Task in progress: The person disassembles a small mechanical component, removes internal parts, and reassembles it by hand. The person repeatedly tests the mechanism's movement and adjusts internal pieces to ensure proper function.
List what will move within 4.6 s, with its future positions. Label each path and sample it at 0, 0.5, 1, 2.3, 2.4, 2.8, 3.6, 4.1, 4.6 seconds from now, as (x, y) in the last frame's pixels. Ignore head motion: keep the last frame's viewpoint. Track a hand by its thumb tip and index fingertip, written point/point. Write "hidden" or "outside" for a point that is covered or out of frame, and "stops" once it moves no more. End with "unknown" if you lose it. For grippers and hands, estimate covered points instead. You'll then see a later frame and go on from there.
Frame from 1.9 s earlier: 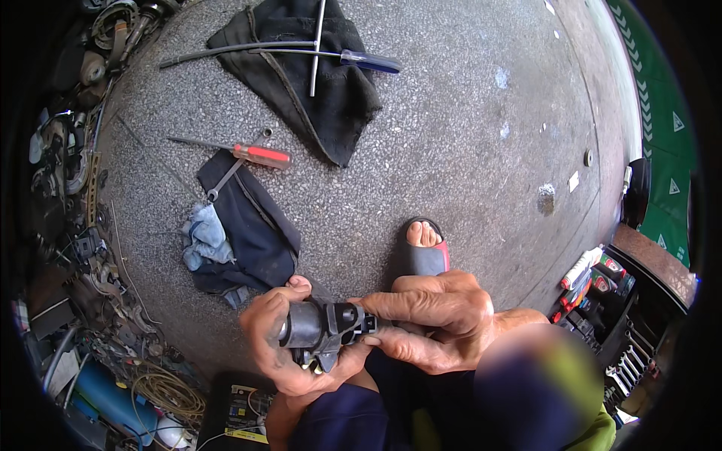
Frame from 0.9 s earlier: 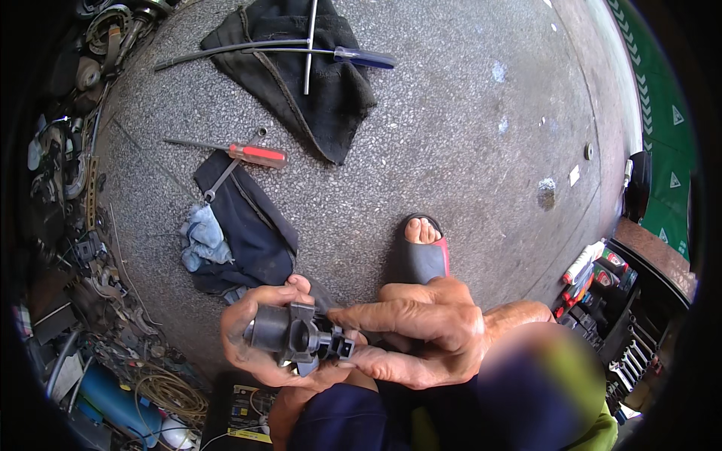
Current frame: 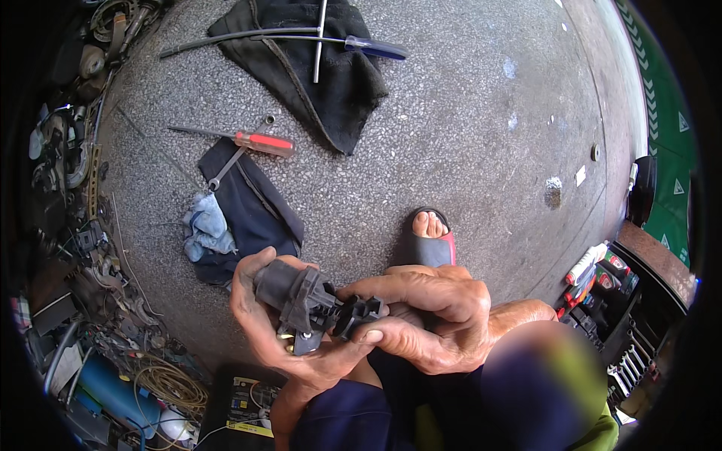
dark metal lock housing: (296, 300) (310, 286) (325, 267) (339, 260) (337, 255) (338, 262) (318, 302) (314, 297) (311, 295)
small dark metal slider piece: (357, 316) (345, 293) (334, 265) (341, 255) (343, 250) (363, 275) (423, 242) (401, 224) (385, 232)
left hand: (380, 327)/(244, 250) (374, 295)/(281, 241) (299, 256)/(341, 248) (292, 228)/(357, 234) (293, 227)/(351, 232) (296, 258)/(341, 224) (275, 372)/(318, 243) (344, 378)/(311, 236) (327, 357)/(314, 236)
right hand: (356, 350)/(347, 290) (348, 298)/(350, 291) (339, 248)/(331, 226) (331, 242)/(328, 220) (333, 265)/(328, 221) (378, 318)/(333, 238) (464, 237)/(373, 220) (441, 215)/(360, 213) (413, 222)/(357, 219)

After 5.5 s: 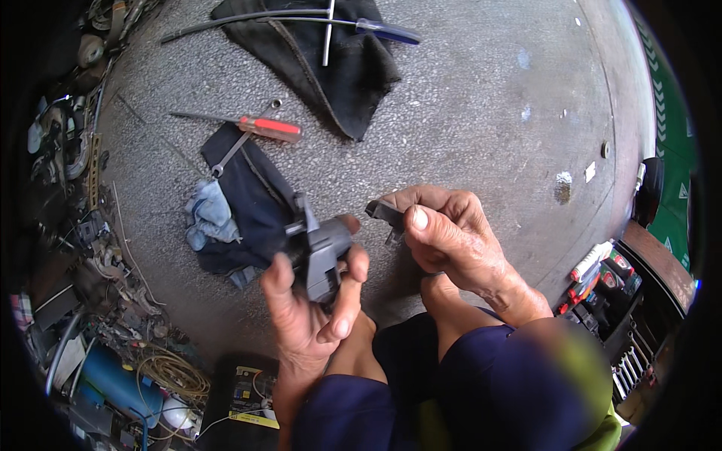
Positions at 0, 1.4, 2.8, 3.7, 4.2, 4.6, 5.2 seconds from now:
dark metal lock housing: (318, 250) (327, 295) (356, 305) (344, 302) (344, 282) (348, 268) (346, 268)
small dark metal slider piece: (387, 215) (394, 208) (408, 214) (403, 206) (403, 199) (394, 240) (391, 252)
left hand: (252, 253)/(354, 221) (264, 296)/(369, 253) (398, 379)/(363, 231) (400, 367)/(355, 237) (391, 339)/(362, 243) (391, 307)/(360, 239) (389, 305)/(355, 236)
right hand: (404, 213)/(382, 214) (418, 173)/(376, 244) (430, 188)/(383, 227) (426, 185)/(384, 222) (432, 181)/(376, 217) (409, 275)/(385, 215) (399, 286)/(395, 214)

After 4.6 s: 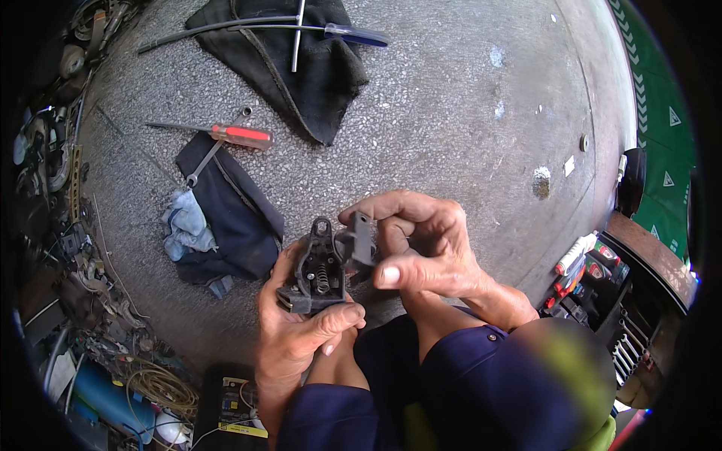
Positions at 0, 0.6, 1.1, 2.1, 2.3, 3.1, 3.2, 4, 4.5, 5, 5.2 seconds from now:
dark metal lock housing: (317, 272) (315, 273) (312, 270) (310, 283) (311, 284) (304, 283) (301, 285) (288, 307) (285, 305) (287, 272) (286, 269)
small dark metal slider piece: (360, 241) (358, 253) (359, 292) (350, 294) (348, 292) (327, 290) (323, 292) (325, 323) (318, 316) (289, 281) (284, 275)
left hand: (362, 310)/(329, 243) (359, 308)/(324, 240) (358, 303)/(317, 242) (354, 314)/(293, 234) (344, 315)/(293, 235) (346, 312)/(298, 241) (346, 306)/(290, 237) (350, 322)/(259, 256) (340, 326)/(265, 249) (245, 271)/(305, 236) (247, 258)/(306, 239)
right hand: (374, 276)/(351, 217) (369, 288)/(360, 216) (377, 323)/(364, 253) (366, 324)/(352, 258) (363, 322)/(351, 251) (354, 318)/(337, 251) (351, 316)/(334, 255) (353, 328)/(326, 285) (344, 320)/(328, 277) (325, 288)/(316, 246) (324, 273)/(317, 244)

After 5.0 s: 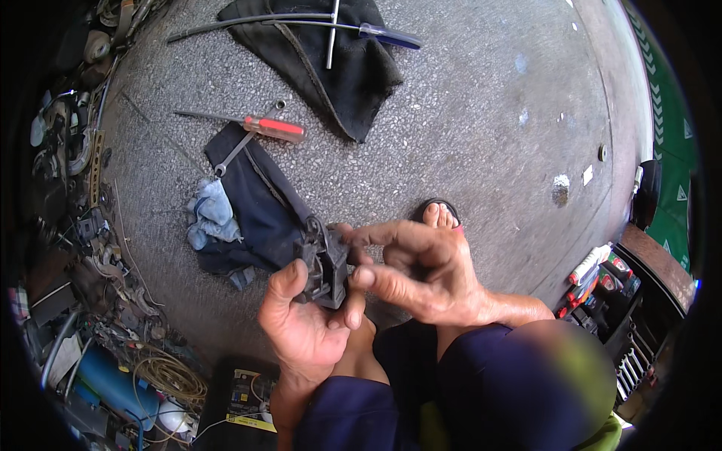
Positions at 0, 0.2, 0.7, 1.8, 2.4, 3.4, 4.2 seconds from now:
dark metal lock housing: (322, 263) (320, 260) (311, 245) (330, 279) (324, 295) (335, 273) (333, 247)
small dark metal slider piece: (324, 272) (318, 266) (310, 245) (361, 277) (372, 294) (369, 295) (410, 203)
left hand: (280, 259)/(341, 229) (281, 248)/(342, 232) (282, 225)/(320, 219) (379, 285)/(299, 224) (371, 298)/(280, 246) (393, 309)/(335, 228) (323, 247)/(331, 217)
right hand: (361, 280)/(352, 238) (361, 265)/(353, 236) (362, 245)/(354, 231) (385, 276)/(374, 254) (396, 307)/(379, 274) (387, 294)/(378, 273) (427, 188)/(415, 210)

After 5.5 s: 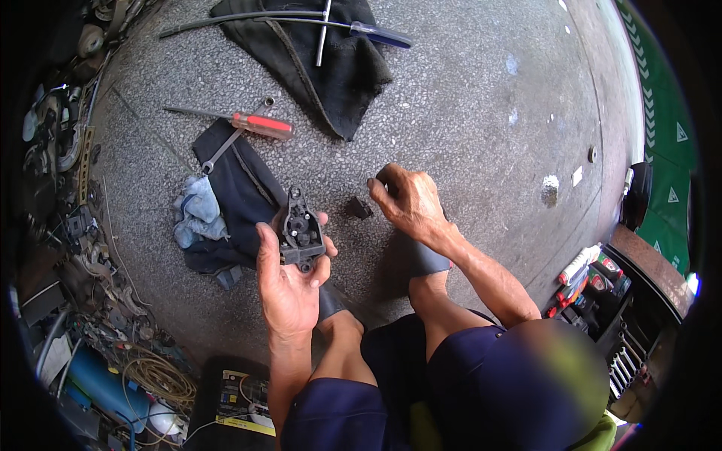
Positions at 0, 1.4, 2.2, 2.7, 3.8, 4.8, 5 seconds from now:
dark metal lock housing: (299, 230) (308, 245) (323, 248) (311, 243) (303, 281) (303, 283) (314, 255)
small dark metal slider piece: (359, 207) (360, 240) (342, 248) (338, 246) (340, 295) (338, 302) (321, 261)
left hand: (252, 228)/(298, 203) (252, 259)/(293, 208) (265, 245)/(314, 215) (307, 277)/(289, 205) (328, 325)/(260, 225) (334, 334)/(269, 222) (291, 277)/(309, 211)
right hand: (373, 185)/(384, 185) (368, 238)/(365, 230) (350, 245)/(346, 234) (349, 244)/(344, 224) (351, 310)/(346, 256) (351, 321)/(353, 279) (335, 300)/(341, 252)

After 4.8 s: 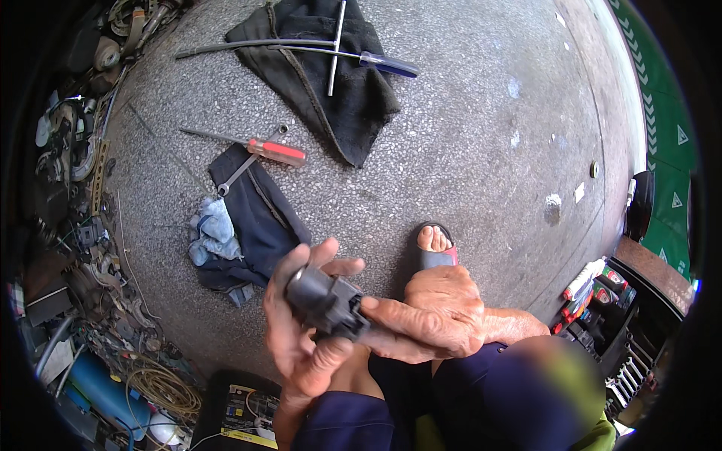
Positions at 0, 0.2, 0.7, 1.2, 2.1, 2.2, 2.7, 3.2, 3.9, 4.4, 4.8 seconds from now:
dark metal lock housing: (323, 302) (331, 277) (317, 274) (316, 276) (341, 284) (342, 284) (338, 290) (341, 286) (327, 281) stops
small dark metal slider piece: (354, 319) (339, 282) (347, 274) (351, 276) (353, 276) (353, 278) (346, 287) (345, 277) (348, 281) (348, 284) (331, 281)
left hand: (351, 348)/(290, 246) (311, 297)/(326, 235) (314, 295)/(289, 236) (323, 298)/(283, 244) (307, 266)/(348, 259) (312, 271)/(347, 257) (302, 275)/(338, 258) (306, 266)/(343, 255) (316, 295)/(306, 240) (316, 296)/(304, 239) (286, 273)/(327, 239)
right hand: (364, 337)/(368, 299) (350, 318)/(358, 274) (355, 305)/(353, 257) (359, 296)/(350, 252) (353, 274)/(351, 252) (357, 276)/(354, 258) (362, 293)/(354, 267) (359, 275)/(349, 252) (365, 295)/(363, 264) (357, 303)/(362, 281) (368, 279)/(361, 267)

